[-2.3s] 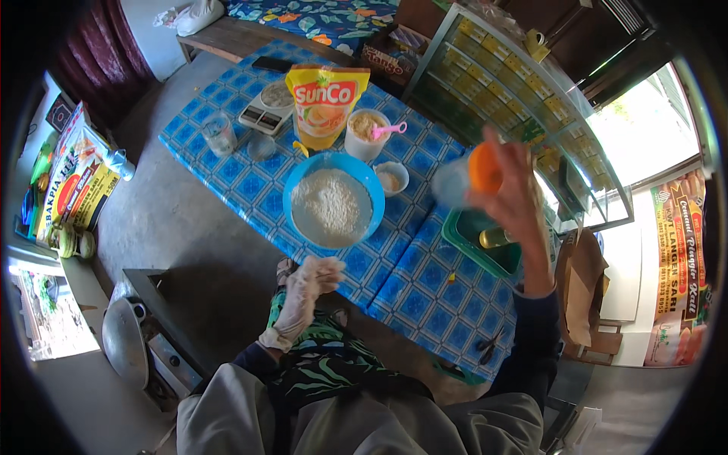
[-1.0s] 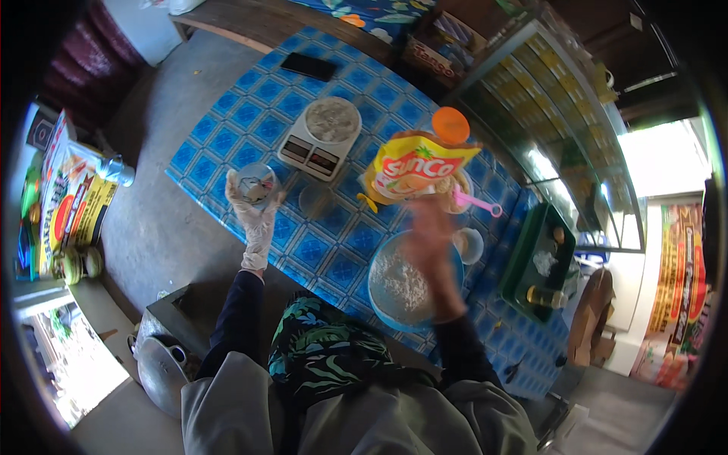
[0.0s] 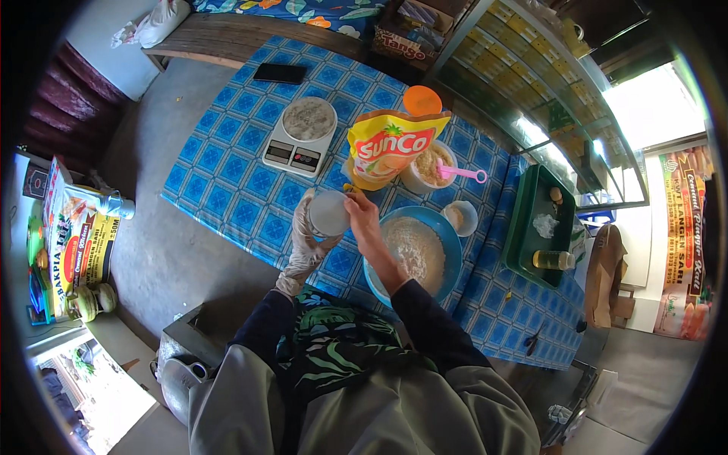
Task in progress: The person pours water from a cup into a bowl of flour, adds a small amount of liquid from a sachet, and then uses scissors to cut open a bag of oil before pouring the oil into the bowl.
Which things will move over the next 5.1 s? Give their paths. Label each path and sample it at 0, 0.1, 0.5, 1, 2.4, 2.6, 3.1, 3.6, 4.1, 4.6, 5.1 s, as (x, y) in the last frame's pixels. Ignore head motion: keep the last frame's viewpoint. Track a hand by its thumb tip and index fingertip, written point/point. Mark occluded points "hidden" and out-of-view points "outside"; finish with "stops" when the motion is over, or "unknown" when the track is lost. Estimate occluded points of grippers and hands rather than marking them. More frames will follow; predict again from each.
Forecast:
small clear jar: (325, 218) (328, 216) (323, 214) (319, 213) (342, 95) (360, 103) hidden hidden hidden hidden hidden
translucent round lid: (330, 212) (330, 211) (325, 210) (319, 209) (341, 83) (359, 97) hidden hidden hidden hidden hidden
black scissors: (532, 340) (532, 340) (532, 340) (532, 340) (532, 340) (532, 340) (532, 340) (532, 340) (532, 340) (525, 331) (373, 292)
left hand: (343, 236)/(312, 195) (348, 237)/(309, 191) (338, 227)/(311, 200) (324, 227)/(307, 208) (325, 142)/(321, 125) (326, 145)/(325, 132) (302, 130)/(303, 122) (274, 222)/(275, 210) (447, 349)/(446, 342) (344, 336)/(342, 338) (286, 252)/(287, 250)
right hand: (345, 201)/(343, 197) (340, 203)/(346, 195) (314, 218)/(312, 196) (312, 238)/(318, 195) (436, 299)/(460, 281) (447, 320)/(468, 309) (485, 319)/(490, 317) (482, 296)/(482, 296) (432, 347)/(433, 342) (523, 327)/(532, 329) (362, 300)/(356, 276)

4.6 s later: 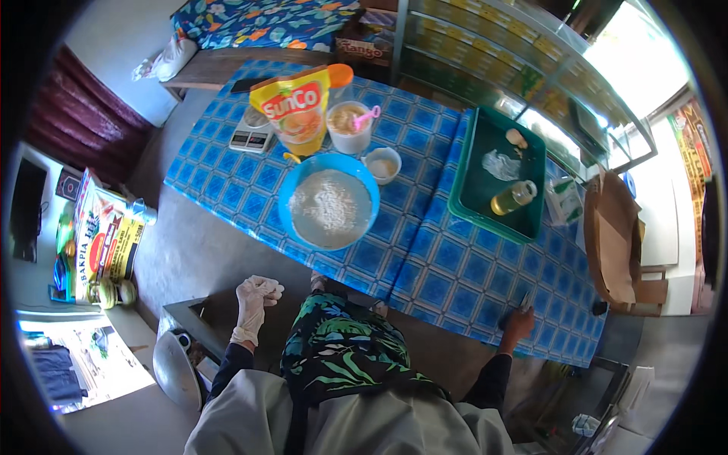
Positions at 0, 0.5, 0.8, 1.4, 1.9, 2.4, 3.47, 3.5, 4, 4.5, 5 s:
black scissors: (520, 309) (282, 225) (283, 160) (262, 159) stops
long yellow wrapper strip: (291, 157) (291, 157) (291, 157) (269, 161) (222, 209) (208, 296) (424, 444) (432, 445) (533, 413) (563, 400) (589, 362)
left hand: (273, 282)/(274, 286) (236, 210)/(239, 210) (211, 213)/(215, 209) (223, 204)/(230, 201) (233, 218)/(238, 214) (217, 302)/(222, 297) (465, 397)/(461, 395) (475, 402)/(470, 399) (577, 330)/(578, 308) (589, 305)/(589, 293) (600, 311)/(591, 295)
right hand: (518, 305)/(532, 308) (282, 239)/(280, 219) (273, 176)/(275, 166) (277, 170)/(280, 172) (243, 236)/(242, 227) (233, 308)/(233, 305) (420, 438)/(421, 435) (424, 441)/(425, 438) (523, 412)/(524, 410) (554, 399)/(554, 398) (581, 362)/(580, 362)

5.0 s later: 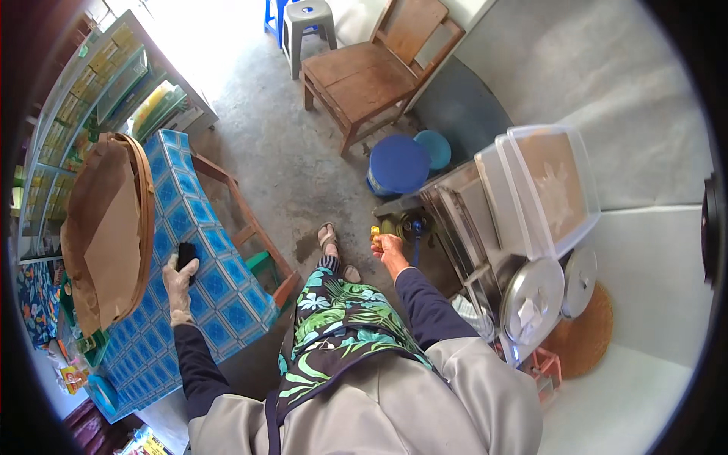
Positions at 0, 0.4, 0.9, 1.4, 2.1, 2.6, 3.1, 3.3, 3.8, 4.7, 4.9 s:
long yellow wrapper strip: (374, 233) (381, 208) (383, 191) (409, 179) hidden hidden hidden hidden hidden hidden hidden
left hand: (198, 262)/(186, 253) (197, 269)/(177, 259) (196, 272)/(173, 261) (193, 271)/(177, 262) (205, 315)/(190, 326) (376, 380)/(379, 379) (371, 408)/(373, 406) (343, 412)/(346, 411) (271, 451)/(273, 453) outside/(182, 454) (161, 445)/(162, 442)
right hand: (375, 235)/(376, 233) (380, 208)/(382, 209) (382, 190)/(384, 191) (410, 183)/(406, 184) (377, 185)/(373, 188) (335, 225)/(337, 220) (260, 354)/(261, 351) (235, 383)/(236, 379) (192, 393)/(195, 389) (116, 387)/(114, 376) (118, 397)/(114, 385)

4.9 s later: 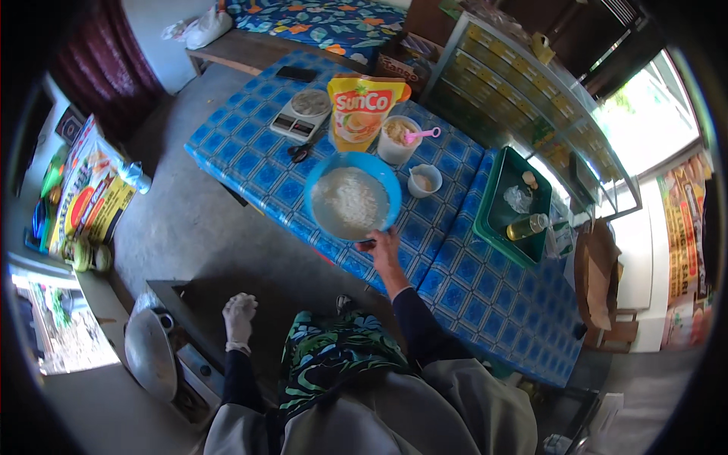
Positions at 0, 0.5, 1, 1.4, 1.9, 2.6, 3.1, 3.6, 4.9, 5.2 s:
blue bowl of flour: (353, 197) (314, 173) (315, 166) (315, 166) (315, 166) (315, 166) (315, 166) (315, 166) (317, 178) (342, 186)
left hand: (243, 299)/(246, 297) (280, 251)/(286, 253) (361, 186)/(389, 215) (314, 209)/(334, 221) (288, 253)/(312, 257) (334, 200)/(352, 212) (304, 203)/(324, 211) (298, 215)/(319, 222) (290, 211)/(288, 195) (312, 231)/(313, 220)
right hand: (370, 233)/(377, 220) (333, 202)/(343, 202) (391, 260)/(408, 252) (435, 243)/(443, 231) (448, 203)/(448, 200) (513, 252)/(509, 256) (515, 238)/(536, 245) (509, 225)/(524, 229) (416, 268)/(418, 262) (397, 265)/(401, 260)

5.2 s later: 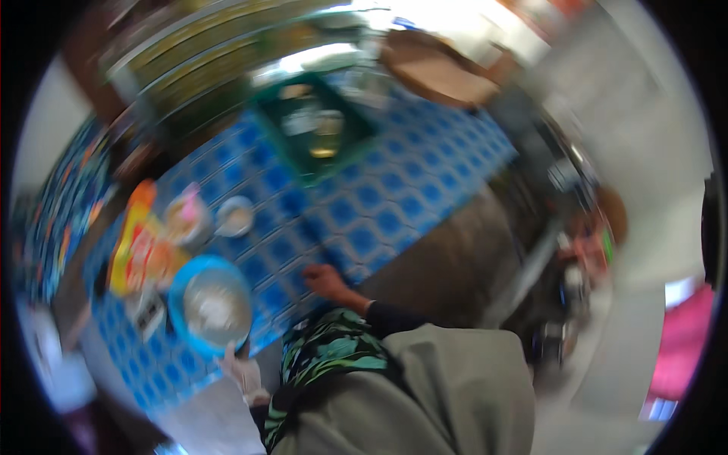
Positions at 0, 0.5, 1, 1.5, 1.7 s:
left hand: (247, 349)/(237, 345) (265, 320)/(277, 314) (336, 307)/(345, 300) (356, 288)/(364, 286) (379, 294)/(384, 293)
right hand: (306, 281)/(303, 273) (378, 328)/(377, 322) (417, 338)/(417, 337) (441, 388)/(438, 391) (445, 390)/(444, 392)

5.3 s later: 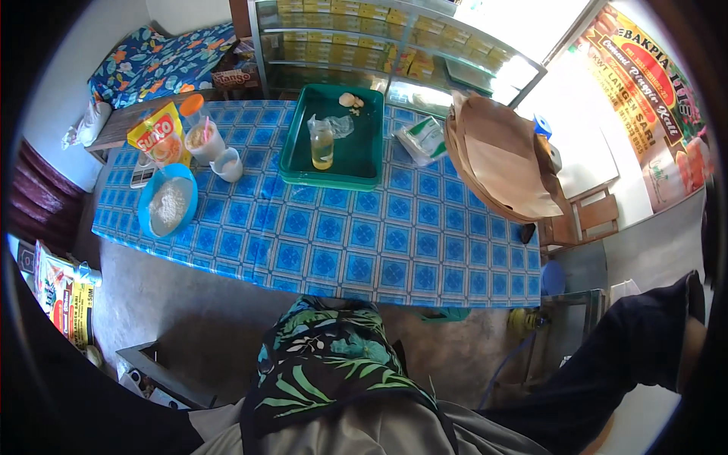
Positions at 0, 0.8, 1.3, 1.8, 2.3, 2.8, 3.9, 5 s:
crumpled clear plastic bag: (336, 126) (336, 126) (336, 126) (336, 126) (336, 126) (359, 127) (263, 246) (318, 261)
left hand: (130, 113)/(138, 68) (117, 112)/(124, 66) (109, 109)/(109, 72) (263, 191)/(267, 185) (254, 222)/(259, 231) (259, 222)/(268, 223) (253, 253)/(261, 237) (308, 260)/(315, 243)

